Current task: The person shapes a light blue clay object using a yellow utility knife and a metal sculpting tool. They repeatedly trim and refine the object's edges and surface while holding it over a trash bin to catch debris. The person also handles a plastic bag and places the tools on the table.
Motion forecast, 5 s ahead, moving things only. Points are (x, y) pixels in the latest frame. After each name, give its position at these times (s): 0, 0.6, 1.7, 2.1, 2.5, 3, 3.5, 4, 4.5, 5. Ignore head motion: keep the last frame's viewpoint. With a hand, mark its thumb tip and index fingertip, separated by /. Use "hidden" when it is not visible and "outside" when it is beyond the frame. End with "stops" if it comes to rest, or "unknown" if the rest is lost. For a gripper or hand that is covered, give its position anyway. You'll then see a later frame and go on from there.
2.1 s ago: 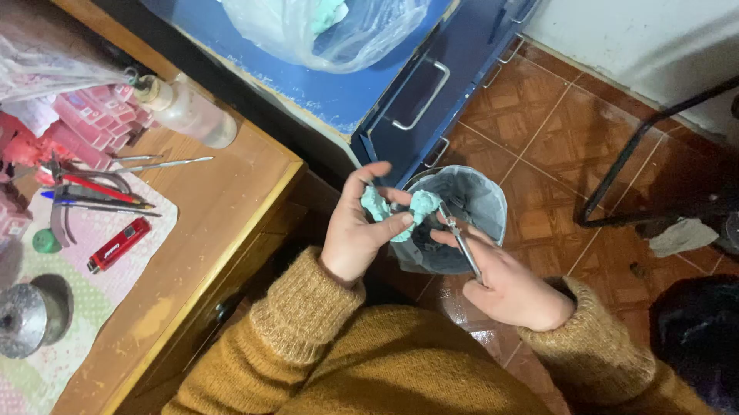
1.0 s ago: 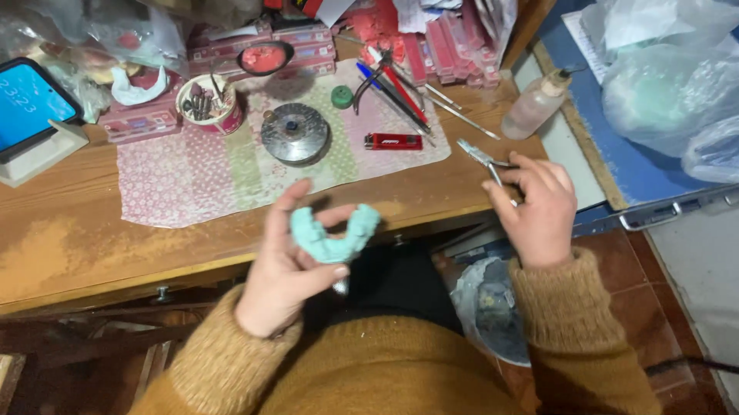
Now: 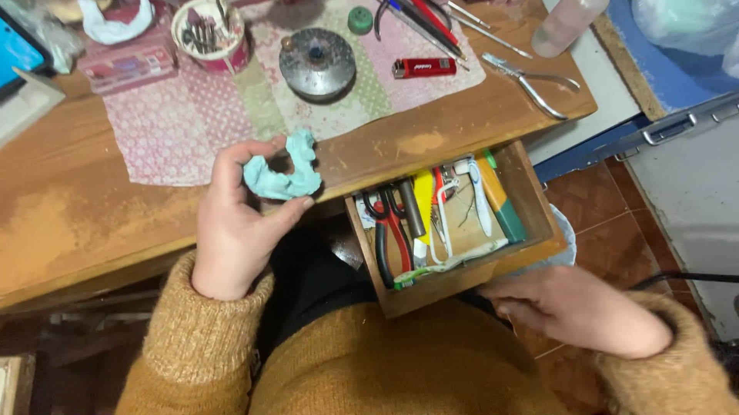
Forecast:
light blue horseshoe-shaped dental mold: (285, 176) (300, 179) (417, 213) (569, 230) (665, 304) (647, 305) (616, 292) (601, 277) (606, 269) (612, 279)
wooden desk drawer: (456, 236) (456, 236) (477, 206) (440, 203) stops
yellow utility knife: (424, 210) (438, 211) (526, 244) (640, 244) (736, 316) (730, 306) (678, 292) stops
left hand: (308, 201)/(272, 150) (309, 206)/(282, 154) (429, 259)/(424, 169) (570, 270)/(580, 194) (654, 331)/(676, 282) (644, 332)/(652, 286) (612, 321)/(623, 275) (605, 305)/(602, 254) (608, 300)/(605, 243) (614, 282)/(620, 251)
right hand: (507, 310)/(492, 293) (448, 247)/(426, 239) (509, 255)/(495, 228) (608, 237)/(602, 221) (657, 320)/(656, 294) (680, 327)/(643, 296) (638, 309)/(608, 291) (586, 292)/(584, 284) (590, 285)/(595, 285) (610, 299)/(624, 285)

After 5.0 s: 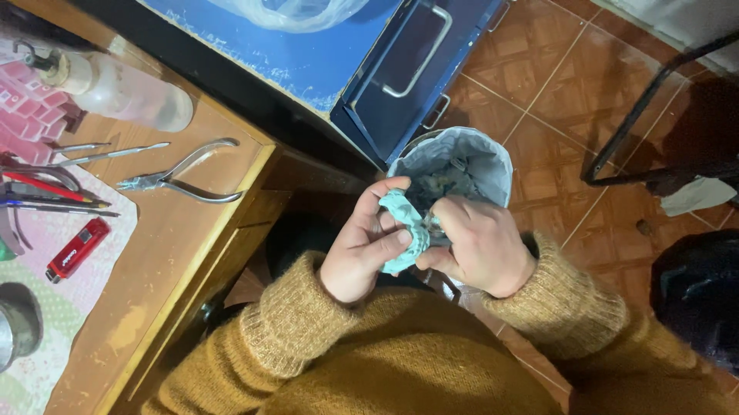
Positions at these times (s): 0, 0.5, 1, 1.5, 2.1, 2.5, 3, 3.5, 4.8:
light blue horseshoe-shaped dental mold: (410, 231) (400, 223) (402, 229) (398, 243) (391, 234) (387, 228) (394, 240) (389, 237) (363, 200)
yellow utility knife: (436, 228) (424, 220) (434, 220) (427, 233) (419, 225) (413, 220) (427, 219) (413, 222) (408, 222)
left hand: (408, 239)/(406, 181) (397, 224)/(388, 180) (402, 240)/(388, 187) (398, 248)/(392, 199) (392, 231)/(379, 192) (386, 220)/(372, 191) (393, 251)/(398, 204) (389, 242)/(395, 210) (373, 204)/(360, 179)
right hand: (413, 265)/(438, 213) (405, 239)/(431, 220) (417, 248)/(439, 211) (414, 269)/(429, 224) (402, 244)/(425, 218) (398, 231)/(411, 216) (420, 254)/(430, 209) (405, 308)/(403, 216) (405, 230)/(410, 217)

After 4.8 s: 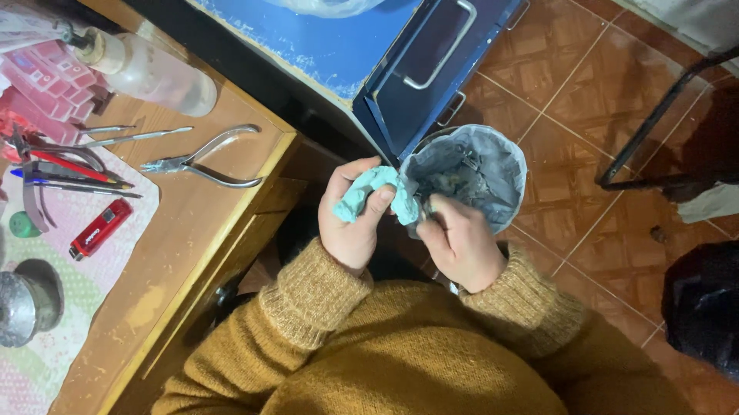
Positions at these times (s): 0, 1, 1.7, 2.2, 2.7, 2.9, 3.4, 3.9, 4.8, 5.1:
light blue horseshoe-shaped dental mold: (379, 188) (385, 219) (438, 209) (433, 229) (416, 217) (415, 216) (419, 225) (410, 234) (424, 260) (423, 258)
yellow utility knife: (423, 212) (423, 210) (500, 183) (487, 170) (489, 173) (483, 175) (476, 171) (495, 162) (451, 213) (447, 219)
left hand: (389, 192)/(377, 167) (402, 215)/(395, 189) (416, 290)/(414, 184) (436, 266)/(416, 175) (422, 252)/(379, 174) (419, 252)/(376, 174) (421, 260)/(385, 176) (421, 281)/(402, 170) (410, 258)/(424, 214) (420, 253)/(434, 232)
right hand: (420, 220)/(424, 207) (409, 233)/(423, 213) (465, 184)/(462, 157) (449, 181)/(443, 155) (492, 185)/(489, 168) (480, 178)/(492, 167) (474, 178)/(482, 180) (491, 166)/(499, 157) (427, 255)/(455, 216) (428, 262)/(454, 220)

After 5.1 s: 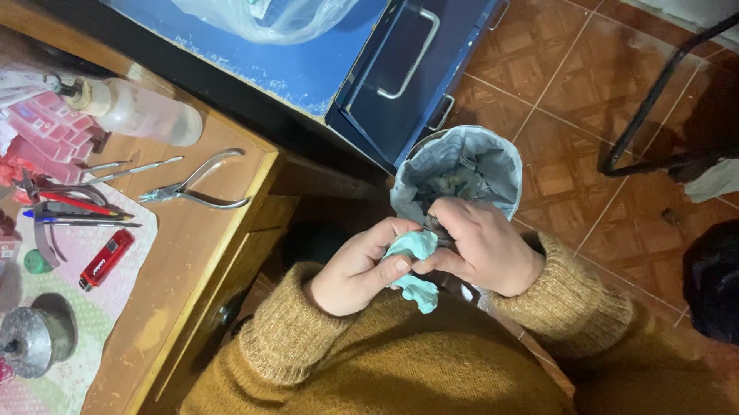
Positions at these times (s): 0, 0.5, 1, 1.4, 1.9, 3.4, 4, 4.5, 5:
light blue horseshoe-shaped dental mold: (412, 265) (410, 267) (417, 267) (420, 265) (426, 258) (419, 272) (417, 257) (407, 278) (411, 270)
left hand: (407, 260)/(422, 238) (412, 264)/(420, 246) (417, 243)/(426, 245) (420, 243)/(429, 240) (427, 244)/(423, 232) (411, 259)/(425, 247) (410, 240)/(422, 236) (413, 255)/(424, 257) (416, 252)/(425, 246)
right hand: (416, 269)/(441, 224) (419, 274)/(435, 235) (422, 245)/(420, 242) (424, 247)/(419, 247) (432, 245)/(452, 245) (421, 263)/(432, 245) (423, 240)/(431, 237) (423, 263)/(434, 231) (428, 252)/(435, 241)

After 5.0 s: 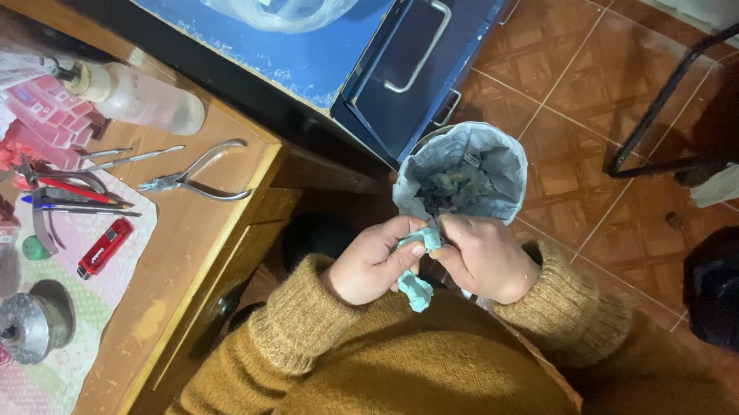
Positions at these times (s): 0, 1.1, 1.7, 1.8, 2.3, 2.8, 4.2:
light blue horseshoe-shaped dental mold: (416, 265) (427, 260) (430, 260) (429, 260) (423, 240) (414, 224) (420, 217)
yellow utility knife: (438, 227) (442, 218) (443, 216) (442, 216) (442, 205) (480, 181) (435, 229)
left hand: (421, 248)/(431, 242) (423, 228)/(435, 234) (419, 227)/(439, 232) (420, 227)/(436, 232) (409, 210)/(425, 215) (406, 216)/(411, 193) (421, 209)/(425, 173)
right hand: (433, 247)/(441, 236) (437, 228)/(450, 222) (440, 236)/(438, 221) (444, 232)/(440, 230) (426, 222)/(450, 216) (491, 196)/(492, 179) (428, 256)/(441, 242)

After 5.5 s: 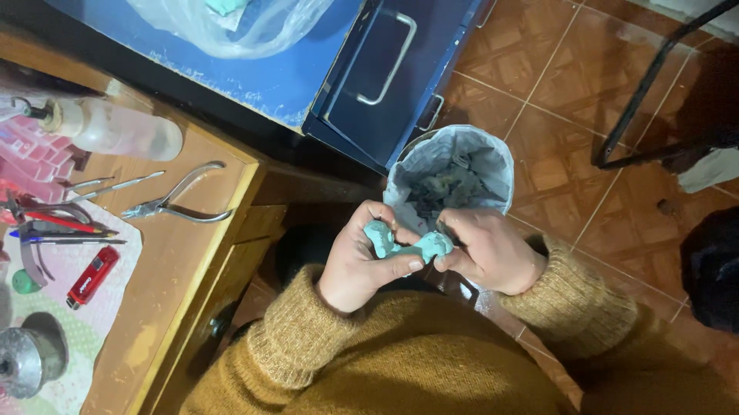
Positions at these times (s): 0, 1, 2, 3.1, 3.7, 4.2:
yellow utility knife: (445, 229) (444, 229) (440, 222) (438, 224) (465, 191) (434, 225)
left hand: (417, 263)/(395, 227) (432, 277)/(430, 218) (417, 258)/(421, 215) (417, 255)/(410, 217) (417, 263)/(421, 237) (417, 256)/(417, 214)
right hand: (432, 264)/(443, 230) (431, 257)/(434, 244) (430, 249)/(451, 229) (428, 232)/(446, 229) (456, 209)/(473, 206) (412, 254)/(437, 220)

